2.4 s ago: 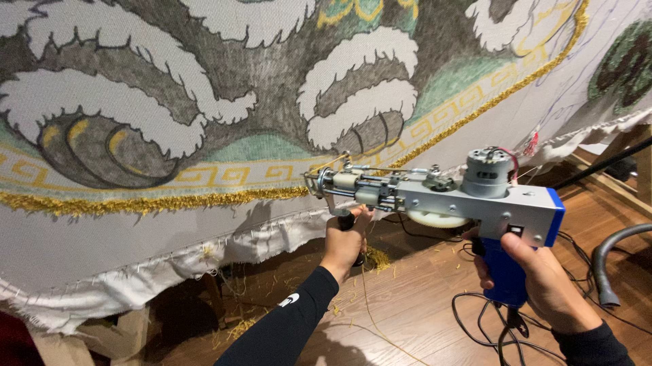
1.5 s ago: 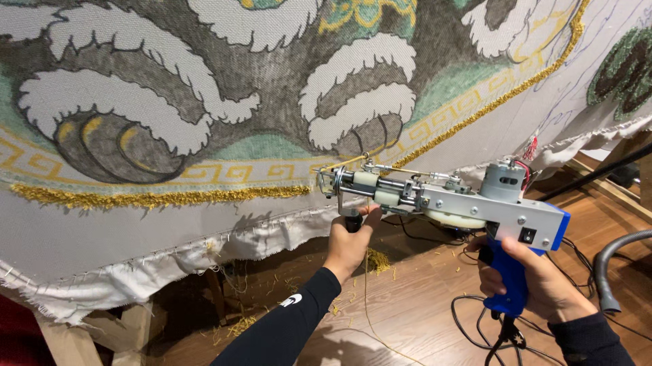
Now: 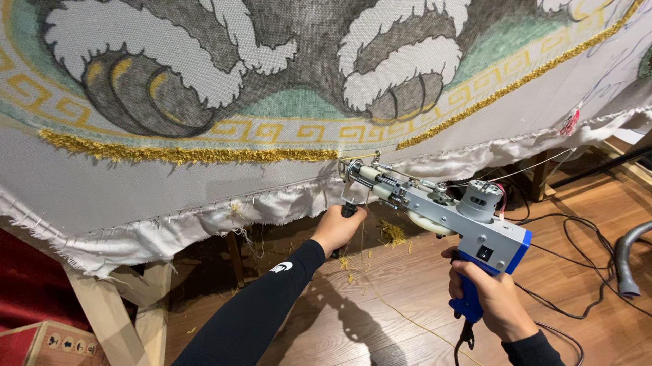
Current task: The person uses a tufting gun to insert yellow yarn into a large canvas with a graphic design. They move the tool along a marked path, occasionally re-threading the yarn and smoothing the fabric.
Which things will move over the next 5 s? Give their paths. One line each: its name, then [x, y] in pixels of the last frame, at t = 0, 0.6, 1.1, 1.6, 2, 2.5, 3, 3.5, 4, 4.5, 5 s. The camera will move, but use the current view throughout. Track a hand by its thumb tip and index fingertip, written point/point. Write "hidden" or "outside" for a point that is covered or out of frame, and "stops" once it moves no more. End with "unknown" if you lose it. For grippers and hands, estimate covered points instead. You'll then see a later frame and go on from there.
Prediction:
grey and blue tufting gun: [456, 221] [460, 220] [460, 217] [434, 212] [426, 219] [424, 215] [426, 214] [426, 212] [477, 219] [482, 219] [467, 219]
left hand: [365, 211]/[359, 225] [364, 210]/[360, 221] [364, 208]/[355, 223] [350, 199]/[337, 211] [336, 194]/[316, 194] [335, 190]/[318, 189] [336, 188]/[321, 196] [342, 190]/[327, 198] [391, 203]/[391, 200] [384, 210]/[392, 207] [378, 221]/[378, 224]
right hand: [457, 264]/[446, 258] [459, 261]/[447, 255] [458, 259]/[446, 252] [430, 254]/[428, 248] [416, 260]/[415, 258] [411, 255]/[410, 256] [411, 253]/[411, 255] [413, 253]/[412, 255] [477, 268]/[458, 251] [481, 265]/[464, 251] [469, 263]/[451, 249]

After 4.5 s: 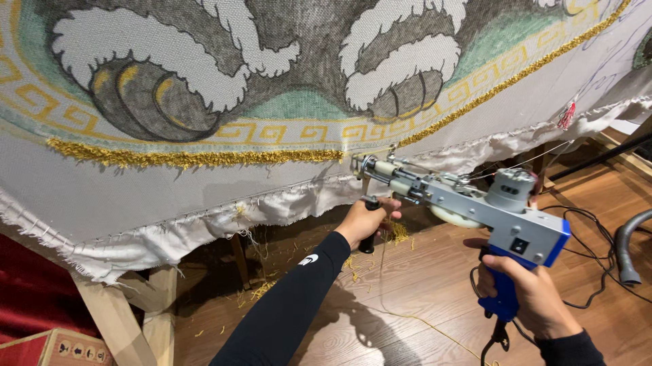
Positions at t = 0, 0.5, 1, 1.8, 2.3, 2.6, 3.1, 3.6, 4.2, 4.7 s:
grey and blue tufting gun: [485, 213] [471, 214] [468, 210] [442, 209] [441, 203] [441, 203] [445, 203] [443, 202] [446, 200] [485, 206]
left hand: [388, 208]/[396, 205] [383, 220]/[383, 223] [387, 211]/[381, 220] [368, 194]/[364, 203] [365, 190]/[356, 199] [366, 187]/[357, 195] [367, 186]/[358, 195] [366, 186]/[359, 195] [369, 188]/[360, 197] [398, 197]/[406, 197]
right hand: [486, 258]/[469, 246] [474, 257]/[456, 244] [471, 253]/[451, 242] [438, 247]/[432, 240] [435, 242]/[429, 240] [434, 241]/[431, 242] [436, 242]/[433, 242] [436, 241]/[433, 243] [443, 240]/[429, 233] [492, 253]/[475, 240]

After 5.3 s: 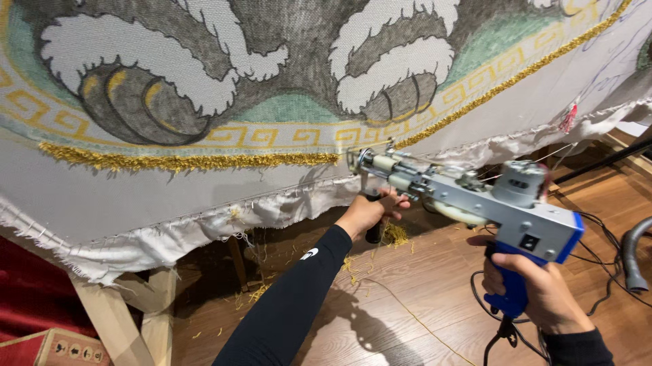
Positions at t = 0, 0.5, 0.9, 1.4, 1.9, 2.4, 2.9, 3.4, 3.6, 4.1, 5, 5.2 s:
grey and blue tufting gun: [493, 210] [511, 207] [500, 211] [498, 209] [489, 209] [490, 208] [482, 208] [473, 205] stops
left hand: [399, 195]/[405, 199] [387, 206]/[390, 193] [340, 161]/[344, 170] [342, 173]/[348, 174] [381, 221]/[382, 191] [386, 221]/[392, 224] [376, 216]/[388, 209] [379, 214]/[384, 206] [377, 217]/[382, 217] [379, 215]/[381, 218] [385, 226]/[380, 230] [386, 222]/[382, 228]
right hand: [497, 257]/[474, 243] [516, 254]/[488, 237] [505, 256]/[480, 241] [503, 253]/[479, 241] [499, 257]/[473, 242] [498, 255]/[472, 242] [488, 253]/[464, 242] [483, 249]/[466, 243] stops

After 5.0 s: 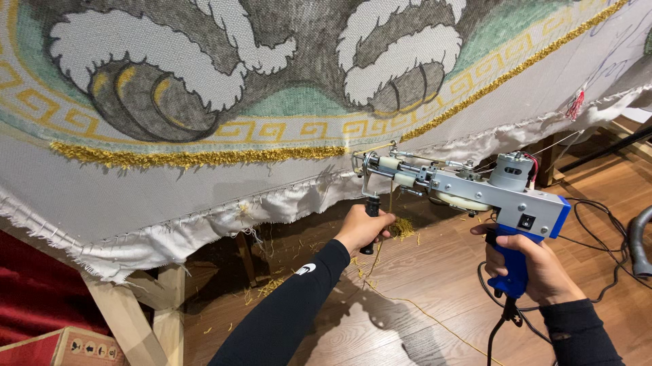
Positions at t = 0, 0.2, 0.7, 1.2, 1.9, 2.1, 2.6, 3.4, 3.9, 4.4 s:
grey and blue tufting gun: [489, 195] [486, 195] [481, 193] [475, 190] [456, 188] [447, 191] [447, 194] [448, 192] stops
left hand: [394, 218]/[388, 221] [395, 214]/[391, 219] [392, 213]/[386, 217] [388, 208]/[377, 214] [369, 198]/[365, 204] [360, 197]/[355, 204] [361, 191]/[355, 199] stops
right hand: [500, 239]/[475, 233] [496, 240]/[472, 232] [491, 238]/[468, 231] [483, 233]/[461, 227] [457, 229]/[445, 225] [449, 232]/[443, 232] [446, 235]/[434, 231] stops

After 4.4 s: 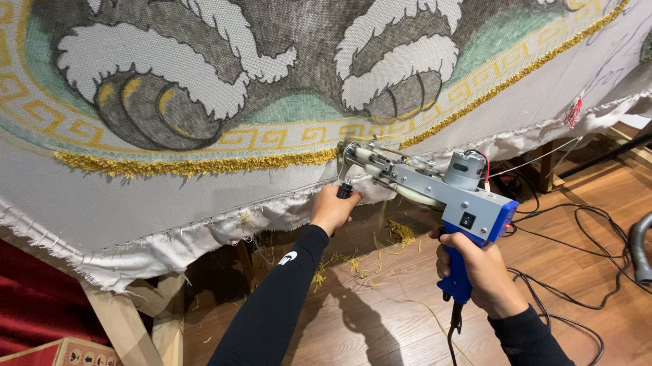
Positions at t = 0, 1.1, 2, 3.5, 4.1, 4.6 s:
grey and blue tufting gun: [448, 195] [503, 198] [477, 198] [468, 193] [478, 196] [478, 195]
left hand: [361, 194]/[354, 204] [402, 204]/[407, 200] [389, 215]/[392, 219] [383, 209]/[387, 212] [389, 212]/[394, 212] [389, 210]/[393, 216]
right hand: [445, 237]/[435, 238] [515, 250]/[484, 238] [491, 245]/[464, 239] [479, 242]/[457, 236] [491, 244]/[467, 238] [492, 243]/[467, 237]

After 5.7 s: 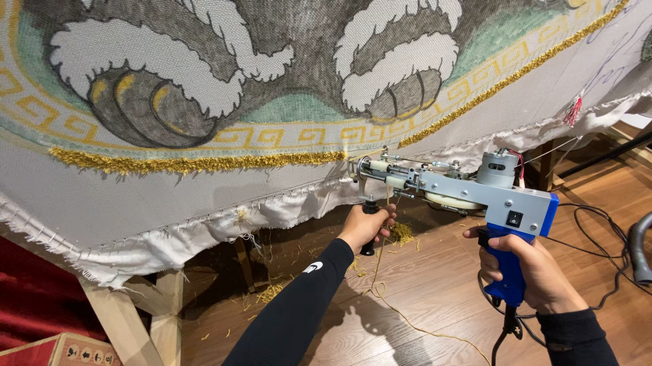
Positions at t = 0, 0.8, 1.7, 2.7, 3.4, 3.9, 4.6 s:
grey and blue tufting gun: [479, 193] [476, 192] [449, 193] [450, 192] [453, 194] [452, 196] [481, 200]
left hand: [393, 206]/[392, 218] [389, 206]/[389, 216] [369, 198]/[366, 208] [362, 192]/[355, 205] [362, 190]/[355, 200] [360, 189]/[353, 200] [398, 199]/[384, 184]
right hand: [494, 242]/[468, 236] [488, 241]/[462, 234] [452, 239]/[439, 231] [449, 238]/[435, 233] [451, 239]/[439, 237] [450, 240]/[438, 237] [494, 256]/[464, 240]

